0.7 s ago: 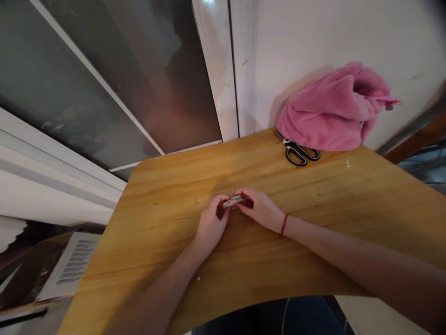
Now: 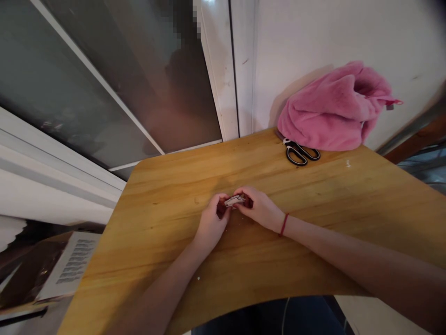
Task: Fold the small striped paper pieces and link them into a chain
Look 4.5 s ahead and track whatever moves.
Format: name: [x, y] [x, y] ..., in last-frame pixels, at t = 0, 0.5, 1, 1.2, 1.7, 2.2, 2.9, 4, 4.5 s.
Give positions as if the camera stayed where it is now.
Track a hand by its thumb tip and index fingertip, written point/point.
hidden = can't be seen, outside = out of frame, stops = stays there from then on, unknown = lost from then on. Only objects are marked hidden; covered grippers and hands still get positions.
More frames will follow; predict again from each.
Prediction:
left hand: [230, 207]/[230, 201] [231, 208]/[230, 199] [229, 208]/[228, 199] [231, 208]/[230, 198] [228, 206]/[228, 198] [230, 207]/[233, 196] [231, 208]/[237, 195] [233, 210]/[239, 200] [230, 210]/[234, 197]
right hand: [238, 205]/[235, 197] [239, 206]/[233, 198] [239, 205]/[234, 198] [238, 205]/[232, 200] [238, 203]/[233, 196] [236, 204]/[230, 193] [243, 190]/[239, 194] [235, 198]/[234, 194] [246, 196]/[241, 193]

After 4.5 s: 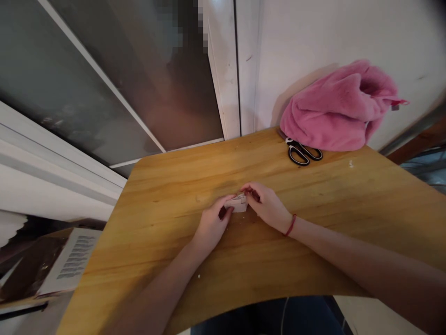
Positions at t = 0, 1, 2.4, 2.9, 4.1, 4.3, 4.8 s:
left hand: [231, 208]/[236, 196] [230, 209]/[233, 198] [230, 207]/[234, 202] [229, 207]/[231, 203] [226, 201]/[228, 202] [227, 202]/[232, 203] [231, 209]/[233, 201]
right hand: [248, 195]/[242, 192] [245, 205]/[236, 199] [243, 205]/[234, 199] [242, 205]/[237, 201] [243, 204]/[242, 196] [241, 204]/[238, 200] [240, 205]/[236, 201]

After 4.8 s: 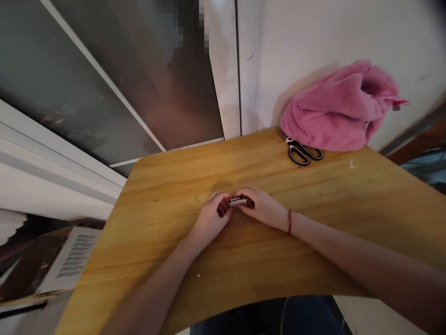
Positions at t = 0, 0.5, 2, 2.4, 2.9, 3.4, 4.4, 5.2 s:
right hand: [240, 205]/[236, 201] [239, 205]/[235, 200] [240, 205]/[236, 200] [242, 197]/[241, 198] [247, 196]/[246, 197] [246, 200]/[247, 201] [241, 205]/[239, 203] [238, 206]/[236, 201]

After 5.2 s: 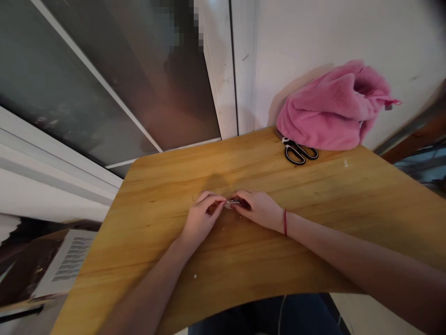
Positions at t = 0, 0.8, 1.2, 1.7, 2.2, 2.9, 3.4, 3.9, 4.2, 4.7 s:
left hand: [222, 203]/[226, 202] [216, 203]/[220, 203] [217, 206]/[218, 209] [224, 209]/[221, 203] [226, 210]/[226, 204] [226, 210]/[227, 207] [225, 207]/[226, 203] [226, 207]/[228, 207] [227, 208]/[230, 203] [227, 211]/[235, 198]

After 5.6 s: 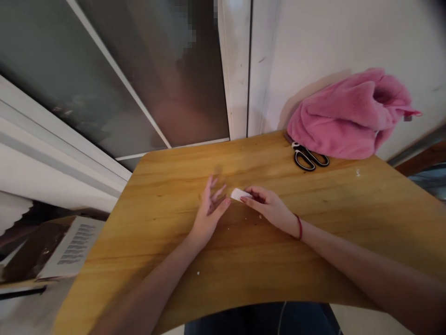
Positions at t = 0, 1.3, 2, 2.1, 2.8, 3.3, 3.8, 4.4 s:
stack of small paper pieces: [240, 195] [223, 199] stops
small striped paper piece: hidden hidden hidden hidden [261, 154] [248, 168] [249, 168] [253, 166]
left hand: [228, 199]/[214, 174] [233, 200]/[236, 200] [232, 200]/[236, 198] [232, 199]/[236, 196] stops
right hand: [243, 199]/[243, 201] [236, 204]/[237, 199] [238, 208]/[230, 198] [239, 207]/[231, 196] [260, 174]/[261, 156] [249, 186]/[248, 169] [255, 183]/[249, 173] [252, 182]/[252, 167]

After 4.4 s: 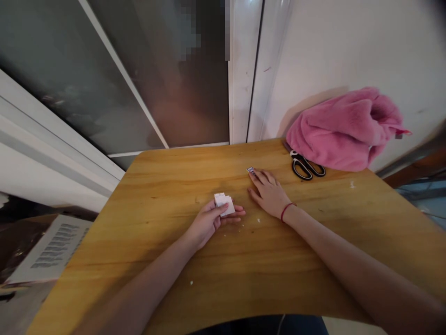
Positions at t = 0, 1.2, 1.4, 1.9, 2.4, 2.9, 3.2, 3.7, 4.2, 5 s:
small striped paper piece: hidden hidden [232, 207] [236, 203] [252, 181] [253, 170] [251, 170] [253, 176] stops
small striped paper piece: hidden hidden hidden hidden hidden hidden hidden hidden [233, 206] [256, 188]
left hand: [230, 203]/[233, 200] [231, 202]/[233, 200] [231, 204]/[234, 204] [231, 203]/[235, 201] [229, 203]/[232, 202] [230, 203]/[234, 204] [229, 203]/[233, 202] [229, 203]/[233, 202] [236, 209]/[240, 207] [233, 209]/[236, 208]
right hand: [251, 188]/[250, 172] [235, 215]/[235, 204] [235, 215]/[233, 206] [243, 202]/[243, 203] [258, 185]/[256, 183] [253, 193]/[248, 176] [253, 190]/[247, 172] [252, 195]/[249, 183] [236, 210]/[238, 209] [256, 189]/[259, 174]

